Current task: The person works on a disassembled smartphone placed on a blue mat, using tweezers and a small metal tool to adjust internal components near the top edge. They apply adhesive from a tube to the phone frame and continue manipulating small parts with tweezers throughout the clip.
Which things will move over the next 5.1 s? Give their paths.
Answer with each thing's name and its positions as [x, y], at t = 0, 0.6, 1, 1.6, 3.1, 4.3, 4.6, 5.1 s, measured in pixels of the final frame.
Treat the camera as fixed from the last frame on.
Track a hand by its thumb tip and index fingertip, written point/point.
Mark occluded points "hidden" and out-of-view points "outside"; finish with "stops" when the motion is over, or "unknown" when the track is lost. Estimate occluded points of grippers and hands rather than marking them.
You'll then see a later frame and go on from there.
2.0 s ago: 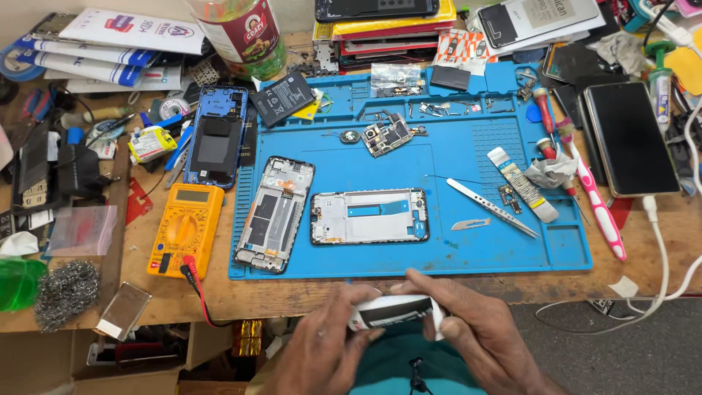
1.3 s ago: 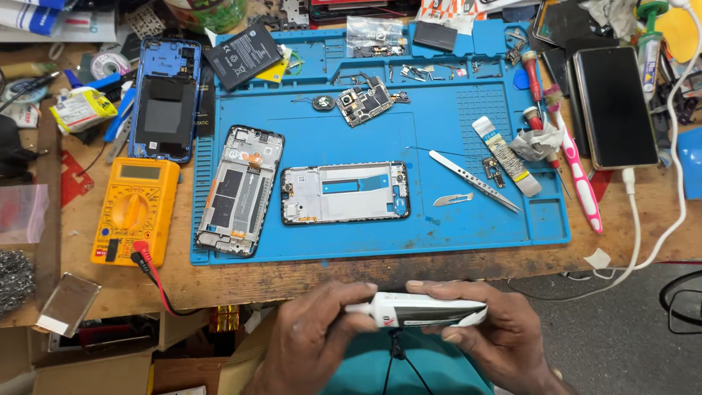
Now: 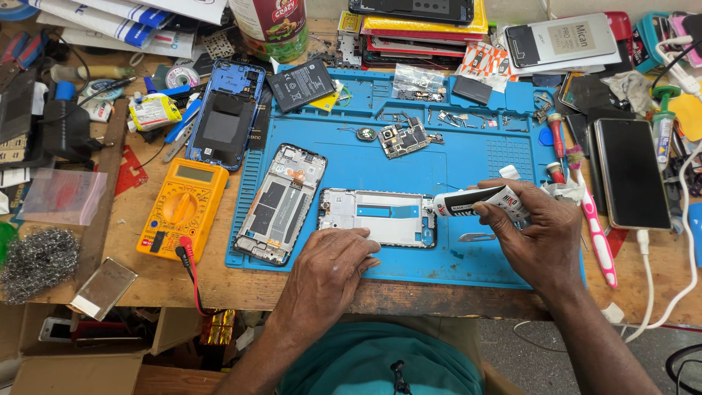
black and white HIKO glue tube: [477, 201] [478, 200] [478, 197] [476, 198] [514, 236] [514, 237] [508, 234] [442, 242]
small white glue cap: hidden hidden hidden hidden [431, 247] [418, 247] [413, 249] hidden
left hand: [372, 266]/[375, 248] [373, 265]/[374, 248] [374, 266]/[375, 248] [373, 266]/[373, 249] [420, 247]/[424, 242] [415, 253]/[414, 249] [409, 254]/[409, 247] [416, 266]/[416, 225]
right hand: [478, 210]/[484, 184] [479, 208]/[484, 184] [476, 204]/[482, 182] [475, 206]/[482, 182] [527, 237]/[505, 223] [519, 238]/[514, 217] [513, 243]/[508, 216] [464, 261]/[471, 234]

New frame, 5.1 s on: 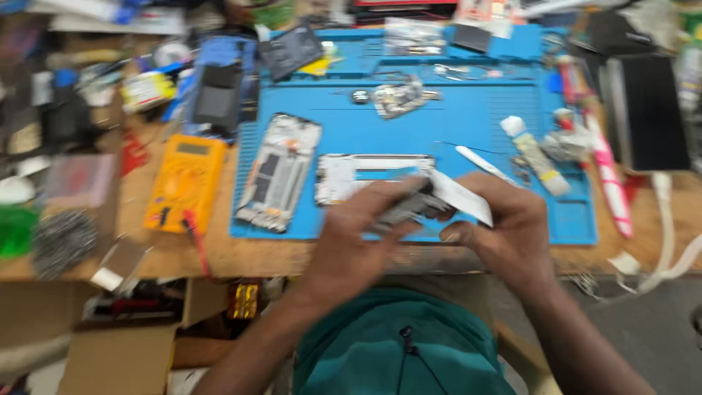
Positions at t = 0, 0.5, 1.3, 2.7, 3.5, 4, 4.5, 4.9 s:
black and white HIKO glue tube: [422, 202] [198, 145] [190, 148] stops
tiny phone component: hidden hidden hidden [468, 215] [466, 214] [470, 206] [444, 206] [441, 213]
left hand: [399, 229]/[397, 188] [204, 158]/[179, 135] [434, 218]/[451, 208] [466, 222]/[462, 224] [462, 223]/[460, 225] [443, 212]/[444, 206] [421, 224]/[430, 213] [419, 217]/[417, 212]
right hand: [452, 221]/[458, 194] [468, 230]/[462, 215] [478, 225]/[465, 205] [475, 226]/[469, 217] [479, 223]/[471, 215] [477, 215]/[478, 198] [456, 221]/[451, 205] [448, 222]/[450, 210]

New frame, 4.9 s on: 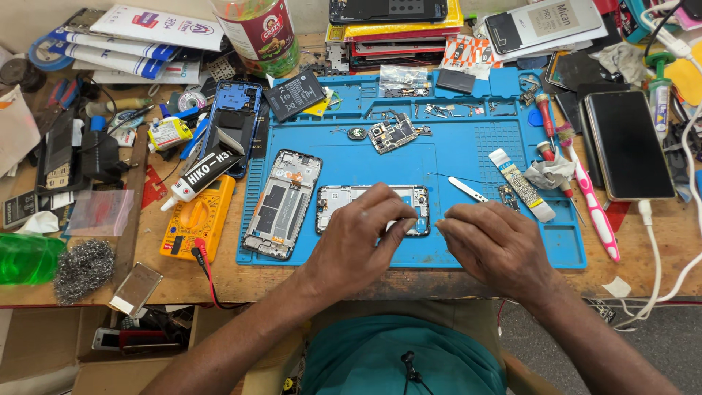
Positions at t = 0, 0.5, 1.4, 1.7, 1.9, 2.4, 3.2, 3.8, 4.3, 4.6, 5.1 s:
white phone frame with cutout: [372, 211] [372, 211] [372, 211] [372, 211] [372, 211] [372, 211] [372, 211] [372, 211] [376, 205] [389, 207] [387, 215]
tiny phone component: [435, 225] [434, 226] [430, 211] [432, 215] [434, 214] hidden hidden hidden hidden hidden hidden
left hand: [413, 227]/[412, 223] [426, 236]/[417, 247] [385, 224]/[385, 217] [399, 230]/[397, 222] [408, 228]/[405, 219] [429, 216]/[419, 229] [415, 216]/[407, 220] [412, 223]/[406, 221] [389, 230]/[387, 174] [399, 231]/[395, 178] [401, 172]/[400, 176]
right hand: [442, 233]/[443, 222] [453, 237]/[438, 227] [448, 217]/[439, 204] [443, 221]/[440, 210] [446, 220]/[446, 212] [448, 234]/[444, 218] [460, 228]/[456, 217] [469, 247]/[449, 228] [458, 221]/[458, 209] [445, 200]/[444, 187] [434, 195]/[434, 181]

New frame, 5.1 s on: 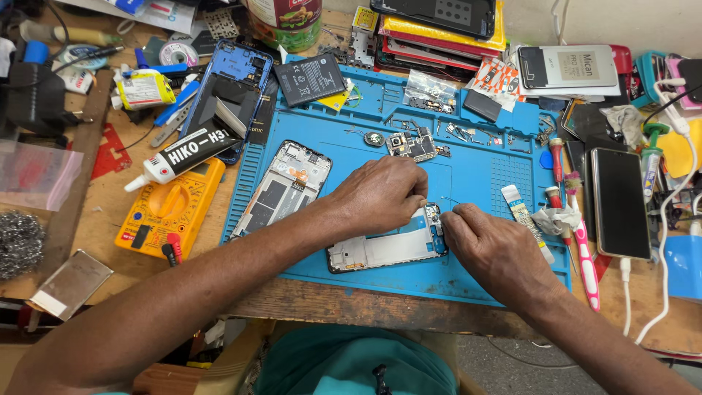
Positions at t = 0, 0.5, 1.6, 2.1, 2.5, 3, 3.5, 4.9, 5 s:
metal tweezers: hidden hidden [561, 216] [543, 186] [513, 196] [506, 195] [502, 195] stops
left hand: [415, 201]/[413, 204] [411, 199]/[419, 193] [398, 272]/[421, 218] [406, 258]/[415, 211] [414, 269]/[420, 210] stops
right hand: [447, 235]/[450, 220] [467, 230]/[457, 215] [516, 249]/[519, 207] [491, 217]/[498, 203] [463, 218]/[467, 208] [459, 220]/[465, 210] stops

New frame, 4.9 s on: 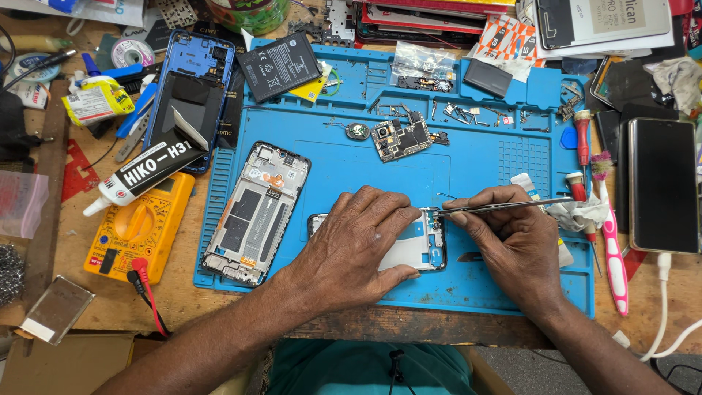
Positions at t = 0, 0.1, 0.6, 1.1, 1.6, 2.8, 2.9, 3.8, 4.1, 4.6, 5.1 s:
metal tweezers: [506, 205] [505, 206] [507, 210] [504, 211] [505, 215] [509, 213] [508, 217] [506, 220] [507, 217] [508, 215] [525, 240]
left hand: [410, 281]/[413, 214] [409, 281]/[413, 214] [410, 282]/[413, 214] [409, 281]/[413, 214] [409, 282]/[414, 214] [413, 282]/[414, 214] [412, 282]/[415, 215] [413, 282]/[415, 213] [414, 281]/[416, 213] [415, 283]/[417, 214] [415, 284]/[422, 225]
right hand: [463, 217]/[470, 204] [463, 217]/[470, 204] [466, 222]/[476, 206] [463, 222]/[473, 208] [463, 224]/[473, 210] [465, 223]/[475, 209] [464, 225]/[476, 211] [462, 228]/[471, 216] [464, 227]/[473, 213] [465, 223]/[475, 211] [481, 242]/[491, 231]

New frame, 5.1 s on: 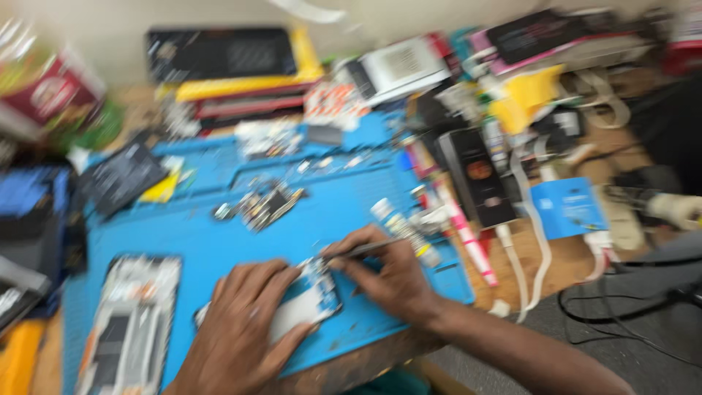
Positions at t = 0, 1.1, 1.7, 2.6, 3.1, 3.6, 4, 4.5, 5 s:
metal tweezers: [367, 249] [553, 198] [480, 227] [358, 275] [361, 280] [362, 266] [360, 256] [356, 270] [359, 265]
left hand: [304, 331]/[289, 274] [273, 302]/[256, 257] [293, 299]/[274, 252] [286, 325]/[275, 273] [289, 326]/[277, 275] [289, 327]/[277, 275] [289, 328]/[279, 277] [290, 325]/[284, 272] [276, 259]/[272, 258]
right hand: [338, 266]/[341, 254] [571, 199]/[559, 188] [543, 204]/[536, 192] [335, 279]/[324, 271] [336, 285]/[326, 276] [337, 273]/[329, 266] [337, 268]/[329, 259] [335, 281]/[326, 271] [333, 277]/[325, 268]

